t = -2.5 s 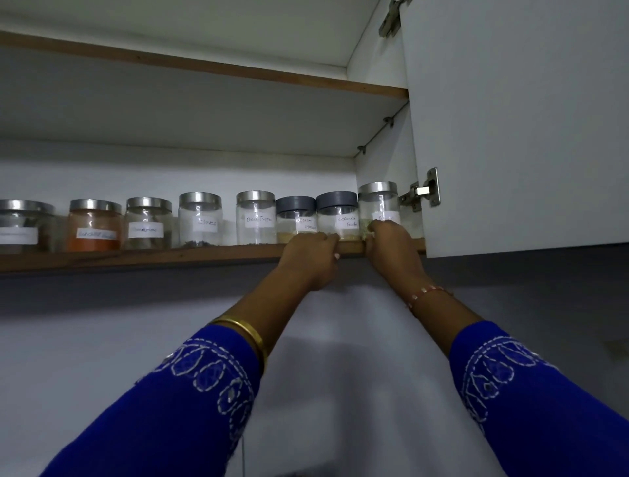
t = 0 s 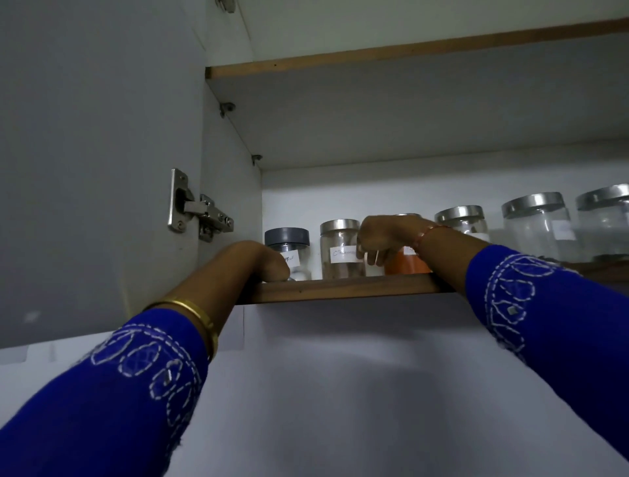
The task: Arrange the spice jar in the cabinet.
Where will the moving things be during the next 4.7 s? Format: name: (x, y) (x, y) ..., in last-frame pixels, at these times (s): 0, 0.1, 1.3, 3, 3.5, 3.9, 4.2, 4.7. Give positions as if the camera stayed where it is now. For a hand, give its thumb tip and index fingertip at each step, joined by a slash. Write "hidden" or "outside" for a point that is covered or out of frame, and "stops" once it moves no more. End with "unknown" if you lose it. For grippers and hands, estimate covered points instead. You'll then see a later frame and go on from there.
red chilli powder jar: (407, 250) (407, 250) (407, 250) (394, 244) stops
steel-lidded cinnamon jar: (463, 229) (463, 229) (467, 234) (432, 242) stops
steel-lidded cloves jar: (540, 228) (540, 228) (540, 228) (509, 227) (549, 228) (554, 226) (542, 227) (517, 233)
steel-lidded black pepper jar: (609, 222) (609, 222) (609, 222) (609, 222) (609, 222) (619, 223) (606, 226) (557, 234)
left hand: (285, 282)/(276, 289) (286, 284)/(282, 289) (384, 263)/(373, 275) (438, 264)/(415, 270) (484, 243)/(483, 266) (602, 252)/(598, 250) (621, 252)/(594, 252) (594, 263)/(559, 264)
right hand: (358, 251)/(359, 256) (360, 260)/(362, 262) (465, 257)/(467, 262) (468, 284)/(460, 282) (583, 256)/(581, 275) outside outside (628, 258)/(593, 248)

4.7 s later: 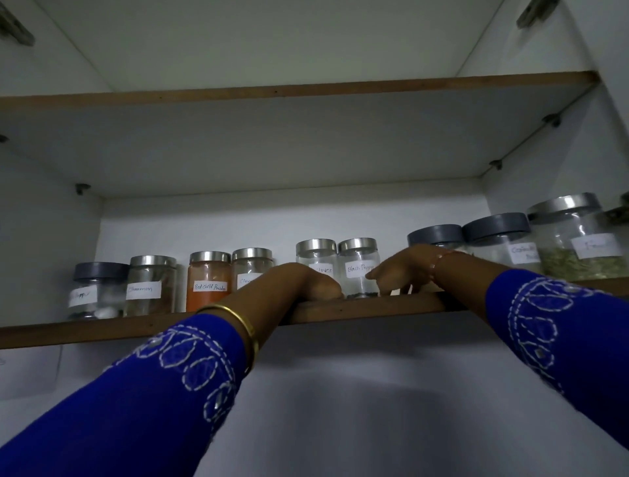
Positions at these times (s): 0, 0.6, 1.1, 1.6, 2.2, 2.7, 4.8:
grey-lidded cumin powder jar: (438, 247) (438, 247) (438, 247) (438, 247) (438, 247) (438, 247) (422, 261)
grey-lidded coriander powder jar: (503, 245) (503, 245) (503, 245) (503, 245) (503, 245) (503, 245) (413, 265)
left hand: (340, 300)/(332, 299) (328, 294)/(314, 301) (326, 274)/(312, 302) (327, 295)/(315, 298) (322, 303)/(313, 301) (328, 315)/(308, 311) (441, 293)/(423, 294)
right hand: (386, 293)/(378, 282) (376, 296)/(376, 300) (406, 269)/(417, 298) (418, 291)/(420, 294) (419, 293)/(422, 294) (439, 291)/(428, 292) (426, 295)/(425, 292)

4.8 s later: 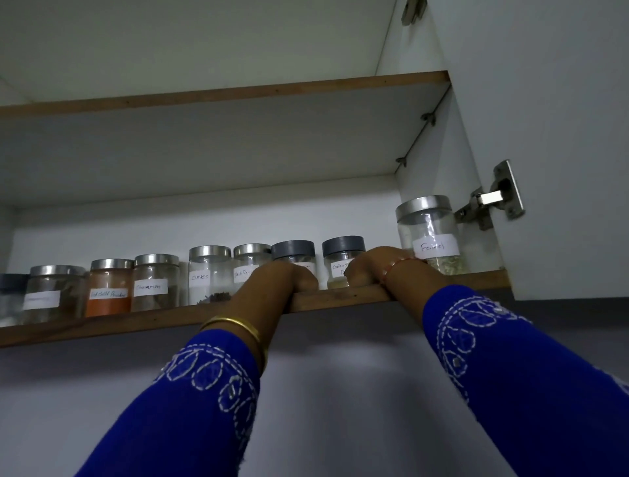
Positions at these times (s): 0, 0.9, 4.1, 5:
grey-lidded coriander powder jar: (345, 262) (350, 259) (302, 266) (302, 266)
steel-lidded fennel jar: (430, 236) (430, 238) (380, 251) (380, 251)
left hand: (307, 295)/(300, 295) (374, 276)/(369, 270) (263, 275)/(266, 278) (218, 322)/(225, 297)
right hand: (353, 292)/(356, 288) (437, 269)/(455, 228) (293, 263)/(290, 254) (291, 277)/(318, 294)

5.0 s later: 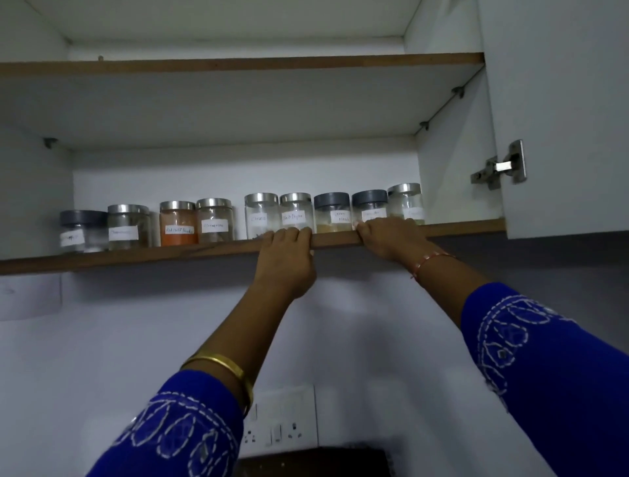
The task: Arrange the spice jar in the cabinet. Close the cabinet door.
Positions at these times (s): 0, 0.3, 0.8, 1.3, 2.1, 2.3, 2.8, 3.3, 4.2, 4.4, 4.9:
wood-veneer cabinet door: hidden hidden hidden outside outside outside outside outside (53, 50) (70, 64) (71, 87)
left hand: (310, 248)/(307, 233) (287, 284)/(289, 246) (208, 338)/(215, 295) outside unknown
right hand: (357, 219)/(369, 233) (362, 256)/(371, 228) (330, 322)/(337, 270) (68, 432)/(146, 302) unknown

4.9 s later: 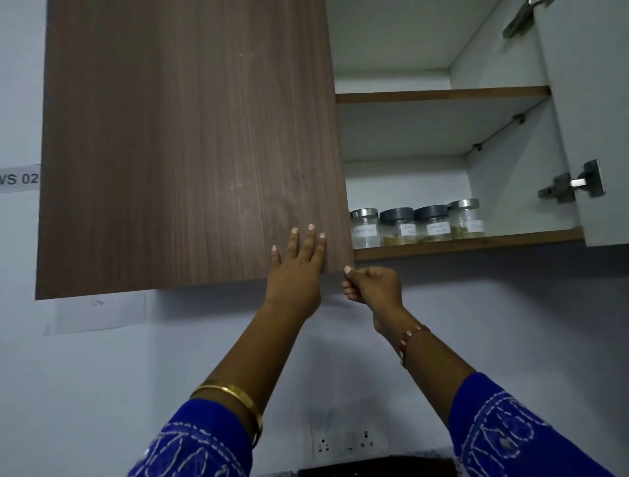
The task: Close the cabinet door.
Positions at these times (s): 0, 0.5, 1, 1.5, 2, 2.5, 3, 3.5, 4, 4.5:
wood-veneer cabinet door: (192, 118) (200, 132) stops
wood-veneer cabinet door with sticker mark: (595, 108) (595, 108) (595, 108) (595, 108) outside outside (577, 23) (487, 89) (476, 120) (465, 139)
left hand: (306, 278)/(318, 224) (348, 269)/(338, 237) outside unknown
right hand: (346, 268)/(345, 279) (388, 267)/(404, 302) outside unknown

